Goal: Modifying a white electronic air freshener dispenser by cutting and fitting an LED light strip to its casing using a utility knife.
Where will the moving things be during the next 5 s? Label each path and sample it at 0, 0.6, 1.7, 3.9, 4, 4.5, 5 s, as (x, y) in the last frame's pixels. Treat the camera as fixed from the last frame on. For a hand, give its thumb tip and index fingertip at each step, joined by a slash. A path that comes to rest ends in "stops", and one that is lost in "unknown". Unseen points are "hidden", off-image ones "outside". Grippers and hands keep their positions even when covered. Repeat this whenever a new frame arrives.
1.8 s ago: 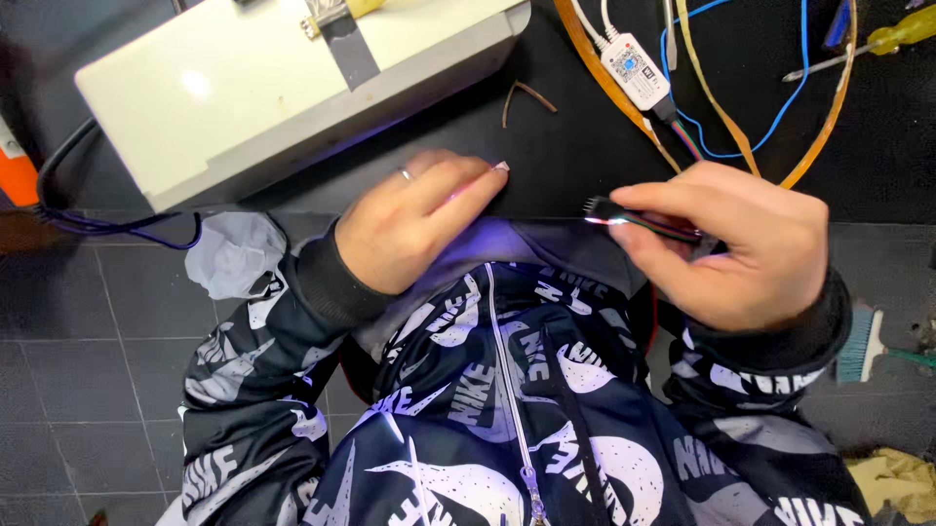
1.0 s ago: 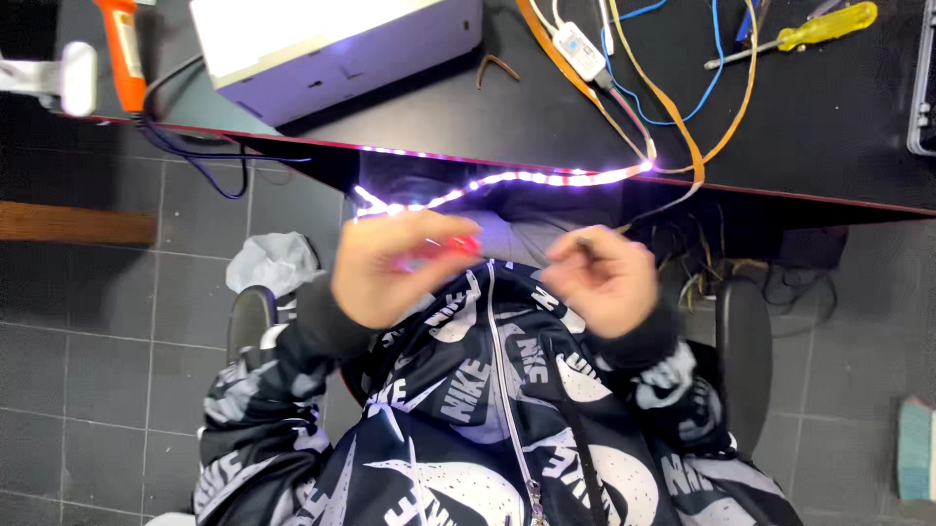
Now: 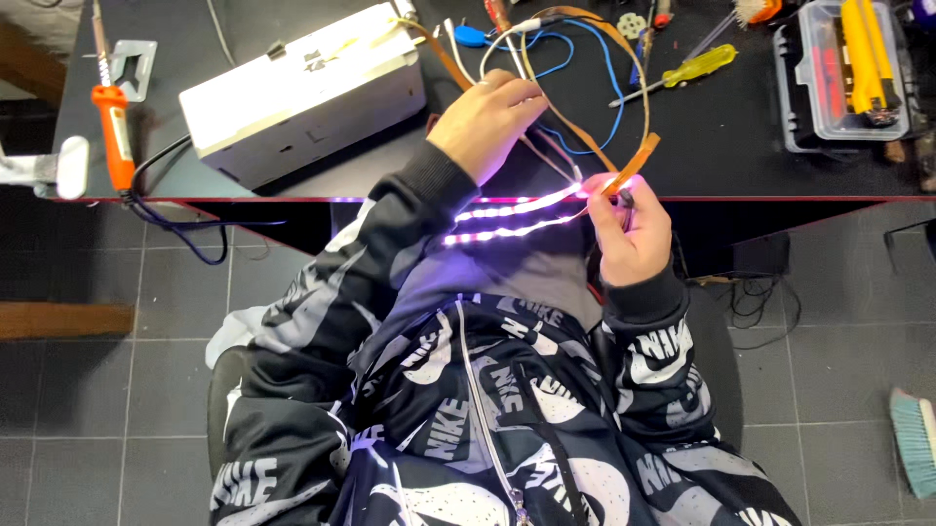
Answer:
LED light strip with connector: (512, 222) (516, 240) (422, 258) outside outside (594, 12) (600, 27)
left hand: (523, 109)/(540, 99) (534, 117)/(534, 127) (534, 284)/(541, 255) outside outside (600, 21)/(570, 4) (425, 224)/(433, 205)
right hand: (597, 193)/(588, 196) (598, 199)/(599, 209) (537, 257)/(542, 248) outside outside (714, 50)/(712, 21) (646, 356)/(635, 346)

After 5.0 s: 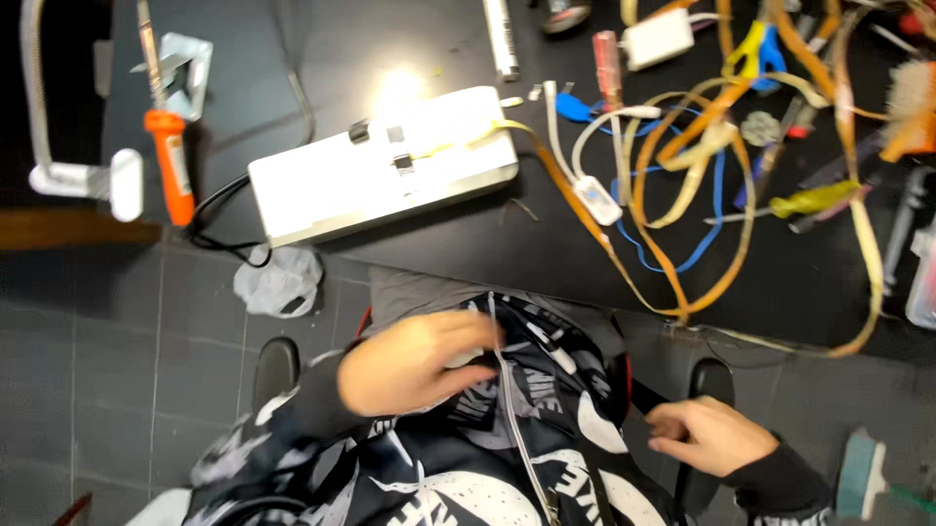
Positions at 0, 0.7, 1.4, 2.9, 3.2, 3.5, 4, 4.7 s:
white air freshener dispenser: (383, 165) (383, 165) (383, 165) (398, 174) (406, 178) stops
strip of black tape: (401, 150) (401, 150) (401, 150) (401, 150) (409, 170) (408, 164) (411, 167) (411, 156)
left hand: (489, 373)/(497, 340) (304, 330)/(283, 337) (295, 328)/(245, 293) (350, 132)/(389, 115) (372, 128)/(401, 113) (388, 113)/(390, 127) (401, 117)/(393, 130) (391, 103)/(395, 116)
right hand: (652, 448)/(645, 429) (681, 360)/(714, 354) (696, 398)/(704, 400) (455, 210)/(450, 204) (440, 186)/(432, 170) (428, 174)/(423, 162) (431, 174)/(432, 166) (438, 173)/(438, 164)

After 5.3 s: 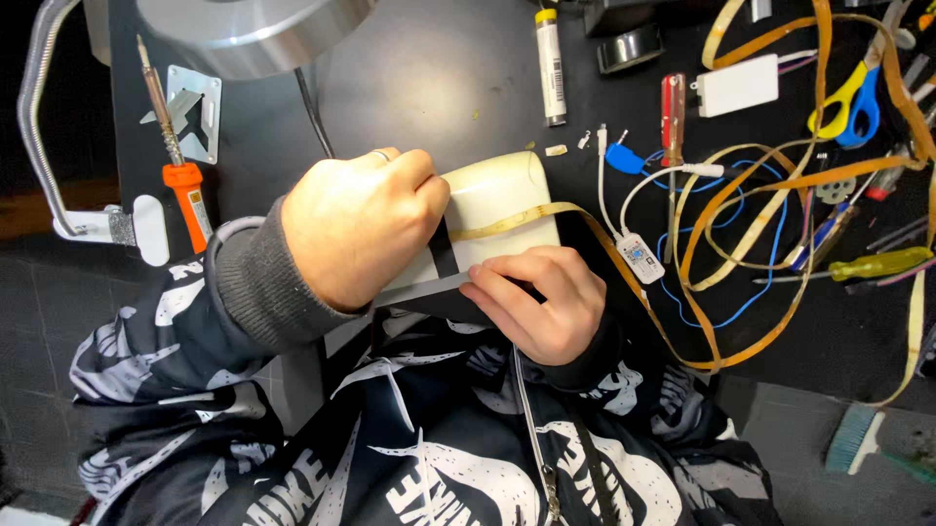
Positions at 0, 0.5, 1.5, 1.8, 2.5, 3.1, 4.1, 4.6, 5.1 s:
white air freshener dispenser: (427, 237) (430, 240) (418, 225) (418, 225) (418, 225) (418, 225) (421, 229) (398, 241) (394, 247)
long yellowish LED strip: (567, 207) (567, 207) (575, 235) (564, 252) (643, 276) (648, 240) (598, 160) (579, 171) (580, 186)
left hand: (395, 200)/(403, 218) (405, 189)/(406, 218) (483, 245)/(519, 211) (481, 257)/(505, 247) (513, 284)/(517, 267) (508, 251)/(512, 235) (516, 309)/(512, 213) (474, 282)/(491, 212) (484, 271)/(496, 233)
right hand: (467, 273)/(476, 266) (480, 273)/(483, 270) (646, 304)/(646, 293) (635, 303)/(640, 289) (844, 278)/(829, 288) (860, 164)/(825, 147) (533, 294)/(559, 244) (510, 304)/(534, 256) (513, 295)/(538, 246)

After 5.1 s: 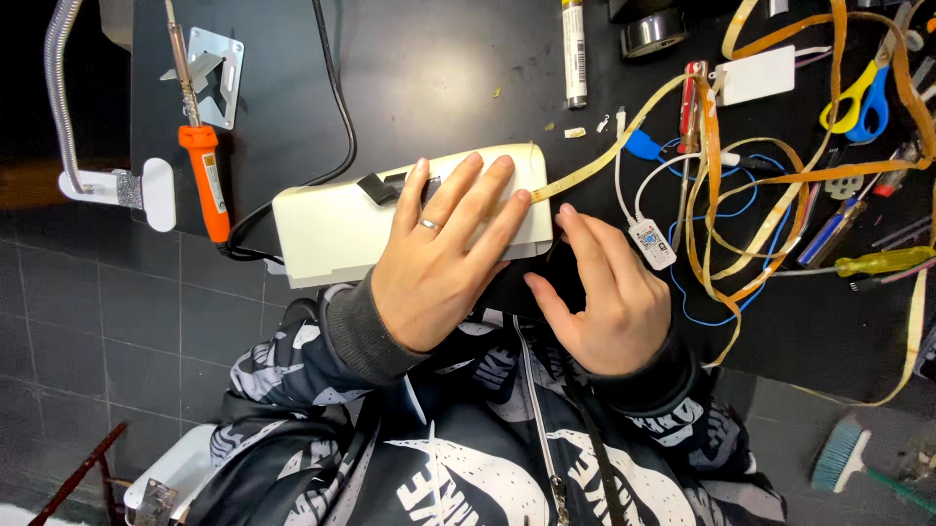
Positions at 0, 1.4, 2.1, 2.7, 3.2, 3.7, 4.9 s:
long yellowish LED strip: (607, 155) (624, 181) (593, 166) (604, 154) (604, 154) (604, 154) (598, 168)
yellow utility knife: hidden outside outside outside (902, 371) (589, 286) (571, 278)
left hand: (509, 235)/(523, 196) (527, 262)/(542, 213) (530, 271)/(541, 209) (533, 262)/(548, 196) (521, 258)/(520, 193) (521, 244)/(511, 190) (494, 206)/(514, 187)
right hand: (534, 264)/(564, 212) outside outside outside (856, 381)/(857, 320) (603, 333)/(582, 274) (579, 320)/(594, 261)

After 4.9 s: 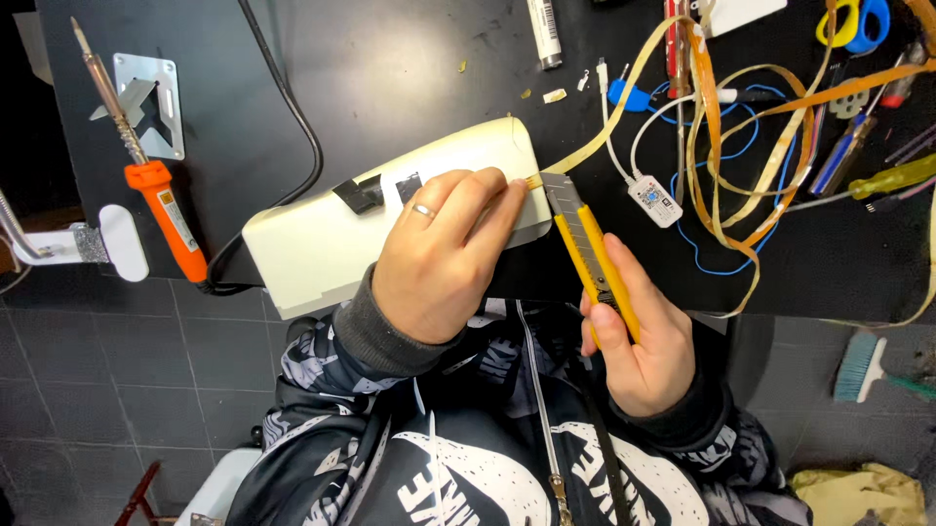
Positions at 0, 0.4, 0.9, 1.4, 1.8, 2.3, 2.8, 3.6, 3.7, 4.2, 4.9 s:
long yellowish LED strip: (600, 139) (600, 141) (603, 141) (609, 136) (575, 126) (550, 154) (541, 165) (546, 192) stops
yellow utility knife: (591, 263) (583, 259) (585, 264) (595, 261) (681, 250) (710, 279) (574, 145) (594, 132) (596, 130) (607, 122) (605, 119)
strip of black tape: (408, 188) (408, 188) (408, 188) (408, 188) (409, 197) (411, 208) (418, 211) (416, 207) (416, 207) (414, 197) (423, 216)
left hand: (501, 205)/(519, 180) (501, 204)/(519, 180) (504, 202)/(522, 178) (503, 201)/(521, 183) (491, 212)/(482, 168) (420, 230)/(412, 208) (431, 237)/(397, 213) (422, 235)/(442, 202) (424, 234)/(444, 199) (438, 233)/(432, 208) (443, 237)/(406, 199)
right hand: (607, 304)/(611, 239) (606, 305)/(607, 243) (586, 303)/(605, 240) (598, 312)/(617, 243) (628, 320)/(657, 284) (682, 300)/(729, 307) (542, 168)/(551, 168) (535, 184)/(581, 155) (540, 184)/(586, 152) (541, 188)/(592, 166) (545, 184)/(591, 168)

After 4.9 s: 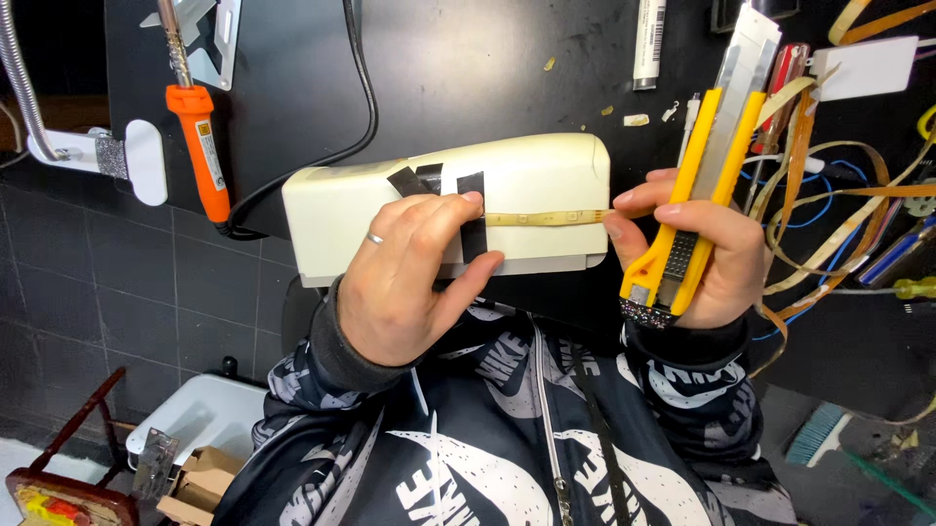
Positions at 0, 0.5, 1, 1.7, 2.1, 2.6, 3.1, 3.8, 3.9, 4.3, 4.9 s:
long yellowish LED strip: (603, 216) (617, 199) (635, 201) (663, 184) (667, 178) (666, 173) (657, 172) (664, 172) stops
yellow utility knife: (705, 175) (734, 260) (698, 337) (661, 325) (651, 325) (645, 324) (636, 317) (637, 312) stops
strip of black tape: (472, 216) (474, 215) (467, 191) stops
left hand: (495, 249)/(471, 204) (495, 248)/(461, 199) (549, 286)/(563, 267) (594, 257)/(583, 210) (564, 218)/(582, 202) (565, 222)/(585, 201) (564, 228)/(584, 201) (586, 206)/(584, 200) (582, 205)/(583, 203) stops
right hand: (614, 220)/(672, 220) (655, 308)/(731, 252) (672, 369)/(730, 338) (636, 332)/(681, 311) (628, 335)/(660, 291) (615, 308)/(655, 297) (615, 305)/(641, 282) (614, 303)/(635, 278) (615, 299)/(636, 278) stops

